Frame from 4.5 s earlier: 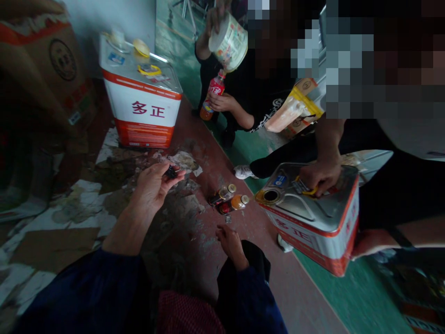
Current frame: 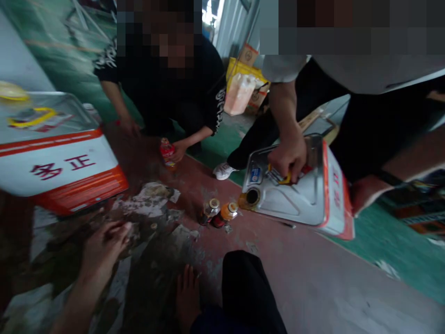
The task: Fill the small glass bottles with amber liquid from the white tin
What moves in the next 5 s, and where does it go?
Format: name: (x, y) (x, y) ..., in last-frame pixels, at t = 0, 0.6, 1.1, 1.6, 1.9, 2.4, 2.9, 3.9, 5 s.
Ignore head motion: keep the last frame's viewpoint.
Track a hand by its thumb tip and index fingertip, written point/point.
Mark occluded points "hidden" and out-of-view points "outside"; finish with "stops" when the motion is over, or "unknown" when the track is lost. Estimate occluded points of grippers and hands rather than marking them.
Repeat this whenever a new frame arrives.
black bottle cap: hidden hidden (75, 279) (65, 281) (58, 282) (49, 286) (51, 285) (59, 281) (31, 300)

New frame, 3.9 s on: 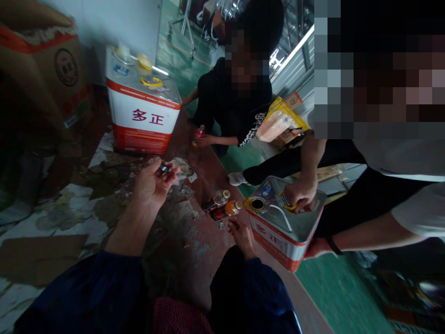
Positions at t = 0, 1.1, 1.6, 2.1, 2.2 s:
black bottle cap: (165, 170) (154, 170) (153, 171) (157, 170) (157, 170)
left hand: (160, 161)/(166, 162) (150, 158)/(153, 162) (151, 158)/(154, 163) (155, 158)/(157, 163) (155, 158)/(157, 164)
right hand: (229, 223)/(227, 222) (240, 194)/(240, 196) unknown

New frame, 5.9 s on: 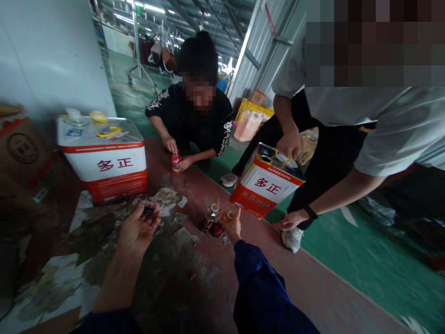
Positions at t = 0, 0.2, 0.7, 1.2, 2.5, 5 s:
black bottle cap: (148, 212) (147, 211) (156, 211) (169, 214) (220, 228) (214, 249)
small bottle with dark red label: (222, 224) (221, 230) (212, 241) (201, 256) (199, 255) (196, 275)
left hand: (145, 208)/(149, 206) (144, 207)/(148, 206) (153, 207)/(156, 205) (181, 213)/(177, 211) (195, 270)/(195, 236) (212, 276)/(218, 253)
right hand: (221, 220)/(241, 208) (218, 230)/(236, 210) unknown

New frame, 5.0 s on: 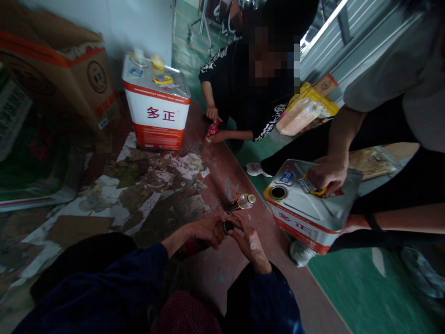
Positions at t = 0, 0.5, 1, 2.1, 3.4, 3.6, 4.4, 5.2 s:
black bottle cap: (228, 225) (231, 224) (235, 215) (244, 228) (245, 223) (246, 235) hidden (250, 235)
small bottle with dark red label: (203, 239) (206, 240) (214, 232) (213, 251) (218, 244) (220, 242) (227, 233) (222, 258)
left hand: (221, 248)/(232, 231) (223, 250)/(232, 231) (233, 245)/(234, 218) (230, 246)/(240, 238) (239, 246)/(244, 234) unknown
right hand: (228, 230)/(232, 213) (232, 228)/(234, 212) (236, 221)/(247, 203) (253, 235)/(249, 206) (269, 222)/(247, 199) (258, 243)/(242, 206) (234, 213)/(232, 205) (247, 240)/(233, 217)

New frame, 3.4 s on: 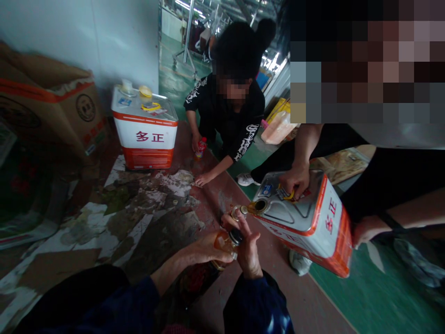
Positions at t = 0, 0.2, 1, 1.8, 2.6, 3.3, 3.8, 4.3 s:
black bottle cap: (236, 237) (237, 248) hidden (241, 248) (230, 236) (233, 245) (231, 242) (228, 243)
small bottle with dark red label: (211, 262) (213, 259) (221, 249) (216, 276) (213, 257) (214, 262) (212, 262) (209, 260)
right hand: (257, 233)/(237, 212) (248, 255)/(232, 219) (226, 227)/(224, 219) (238, 253)/(224, 232) (222, 231)/(219, 223) (226, 244)/(218, 227) (223, 239)/(218, 227) (218, 240)/(215, 229)

